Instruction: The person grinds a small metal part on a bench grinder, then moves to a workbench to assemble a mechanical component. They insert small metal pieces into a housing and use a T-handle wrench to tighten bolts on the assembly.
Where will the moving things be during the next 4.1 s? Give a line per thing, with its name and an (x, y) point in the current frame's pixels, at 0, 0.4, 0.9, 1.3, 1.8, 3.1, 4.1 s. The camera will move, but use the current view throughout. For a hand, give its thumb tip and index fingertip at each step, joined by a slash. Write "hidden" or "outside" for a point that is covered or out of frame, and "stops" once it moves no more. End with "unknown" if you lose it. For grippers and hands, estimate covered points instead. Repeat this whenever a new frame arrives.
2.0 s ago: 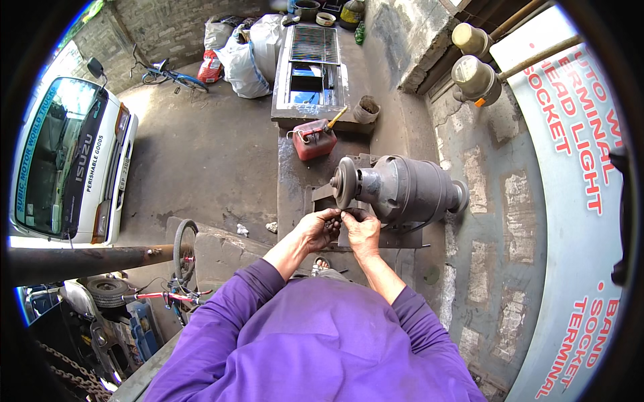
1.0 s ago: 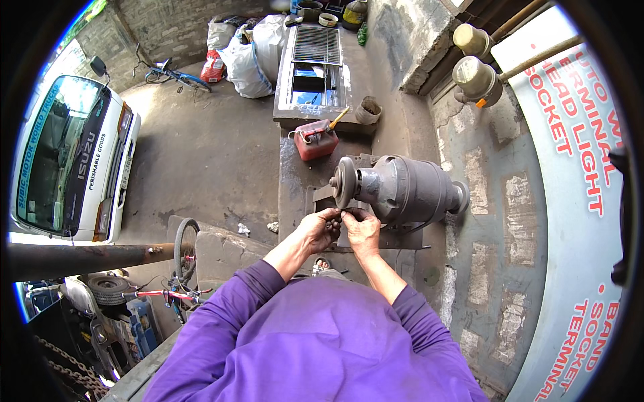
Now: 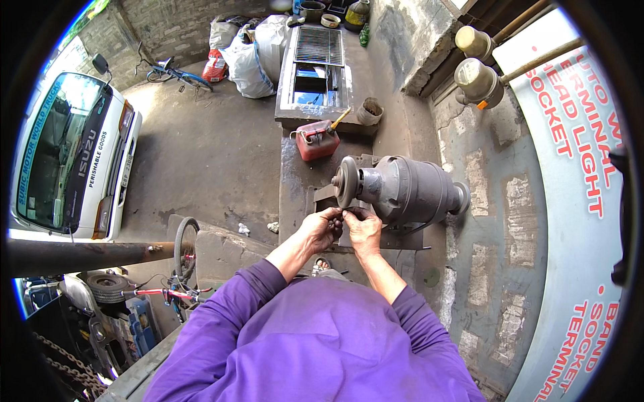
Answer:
small metal parts: (343, 211) (343, 218) (343, 211) (344, 219) (342, 211) (347, 224) (341, 212)
left hand: (338, 208)/(337, 212) (340, 218)/(340, 216) (337, 207)/(337, 211) (340, 219)/(341, 216) (339, 208)/(338, 211) (339, 225)/(343, 224) (337, 209)/(337, 213)
right hand: (345, 211)/(344, 211) (347, 220)/(346, 219) (344, 211)/(344, 210) (346, 219)/(345, 219) (345, 212)/(345, 210) (351, 226)/(348, 226) (344, 213)/(344, 213)

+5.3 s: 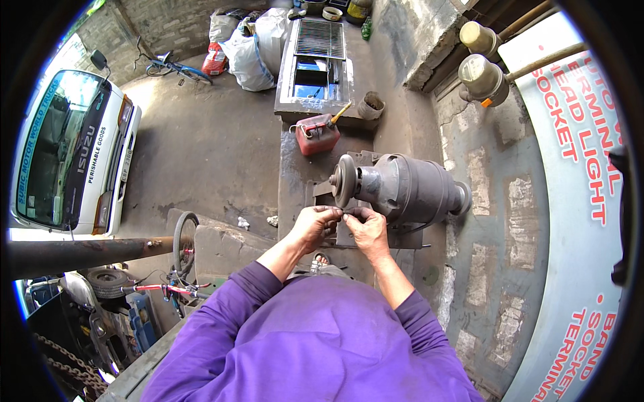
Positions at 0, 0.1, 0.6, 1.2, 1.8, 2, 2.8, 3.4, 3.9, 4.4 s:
right hand: (345, 216)/(345, 215) (345, 217)/(345, 217) (343, 206)/(342, 205) (344, 212)/(344, 210) (345, 212)/(345, 211) (360, 212)/(358, 216) (341, 219)/(339, 217) (343, 213)/(343, 212) stops

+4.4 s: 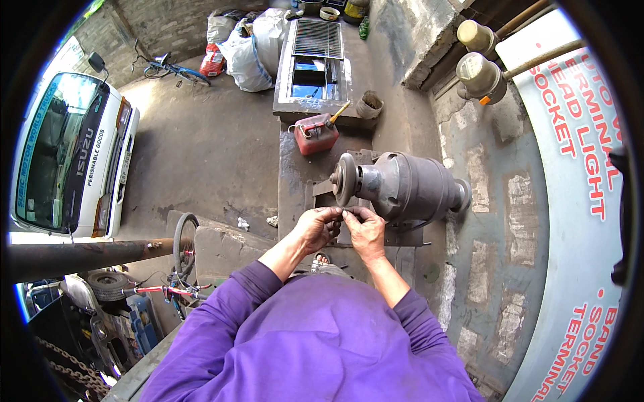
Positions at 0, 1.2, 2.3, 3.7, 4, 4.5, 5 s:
small metal parts: (343, 210) (343, 214) (344, 212) (343, 208) (346, 214) (328, 237) (344, 225)
left hand: (337, 209)/(339, 210) (337, 210)/(338, 211) (338, 209)/(339, 212) (337, 205)/(337, 209) (342, 214)/(343, 215) (316, 204)/(347, 213) (337, 221)/(343, 221)
right hand: (344, 213)/(345, 212) (345, 215)/(344, 214) (345, 215)/(345, 213) (344, 209)/(343, 208) (348, 214)/(348, 215) (333, 238)/(330, 233) (343, 227)/(344, 224)

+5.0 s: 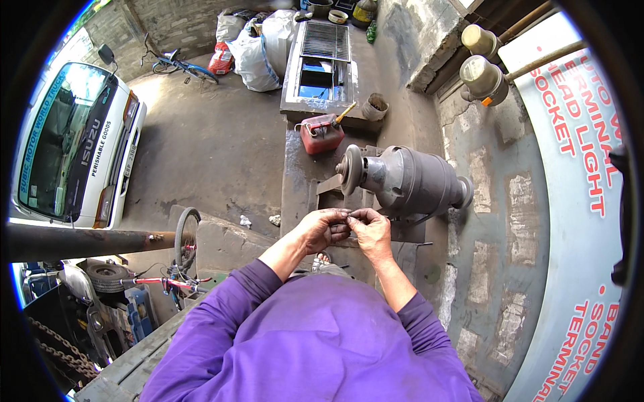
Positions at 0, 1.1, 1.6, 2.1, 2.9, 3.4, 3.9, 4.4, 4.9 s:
small metal parts: (348, 216) (347, 204) (347, 201) (350, 207) (348, 201) (348, 207) (347, 201) (348, 208) (348, 201)
left hand: (341, 212)/(347, 213) (341, 201)/(343, 203) (340, 199)/(344, 202) (344, 204)/(346, 204) (341, 198)/(344, 202) (344, 206)/(346, 205) (342, 198)/(343, 202) (344, 206)/(346, 207) (342, 199)/(343, 201)
right hand: (347, 218)/(348, 216) (348, 205)/(348, 205) (349, 201)/(348, 202) (351, 208)/(351, 209) (349, 201)/(349, 200) (350, 208)/(349, 208) (349, 201)/(348, 201) (350, 210)/(350, 208) (349, 202)/(349, 201)

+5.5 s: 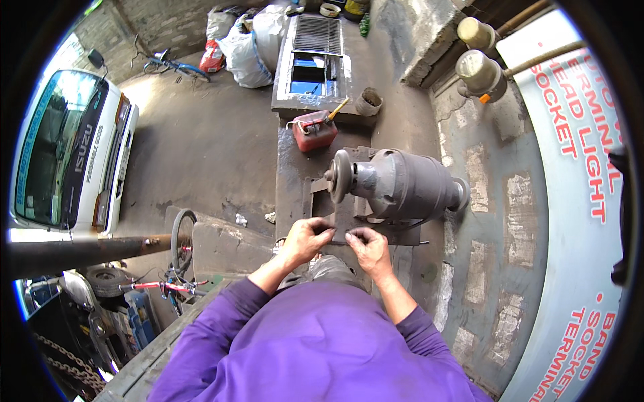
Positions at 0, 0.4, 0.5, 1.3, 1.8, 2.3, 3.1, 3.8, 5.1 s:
small metal parts: (348, 234) (331, 282) (325, 297) (300, 361) outside outside outside outside outside
left hand: (332, 232)/(331, 229) (266, 274)/(270, 277) (263, 305)/(269, 308) (335, 389)/(340, 387) (387, 383)/(391, 380) outside outside outside outside
right hand: (349, 238)/(351, 236) (381, 222)/(378, 221) (383, 210)/(383, 209) (293, 362)/(300, 362) outside outside outside outside outside

